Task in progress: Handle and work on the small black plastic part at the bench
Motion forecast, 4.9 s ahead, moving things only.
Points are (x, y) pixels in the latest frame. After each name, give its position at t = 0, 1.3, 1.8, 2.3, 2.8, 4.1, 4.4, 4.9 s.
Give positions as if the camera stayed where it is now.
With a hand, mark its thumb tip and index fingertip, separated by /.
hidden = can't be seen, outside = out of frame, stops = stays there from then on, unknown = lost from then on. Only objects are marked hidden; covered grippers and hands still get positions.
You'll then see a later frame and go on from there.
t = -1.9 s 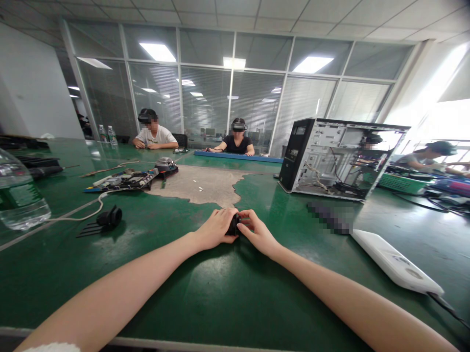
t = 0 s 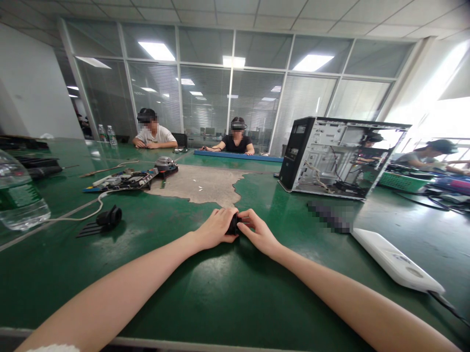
black plastic ring nut: (237, 224) (250, 229) (247, 232) (241, 223) stops
right hand: (241, 225)/(238, 219) (248, 239)/(241, 218) (249, 245)/(239, 217) (240, 233)/(234, 211) (241, 230)/(238, 222) (240, 226)/(241, 221) (240, 222)/(240, 220) (241, 226)/(241, 222)

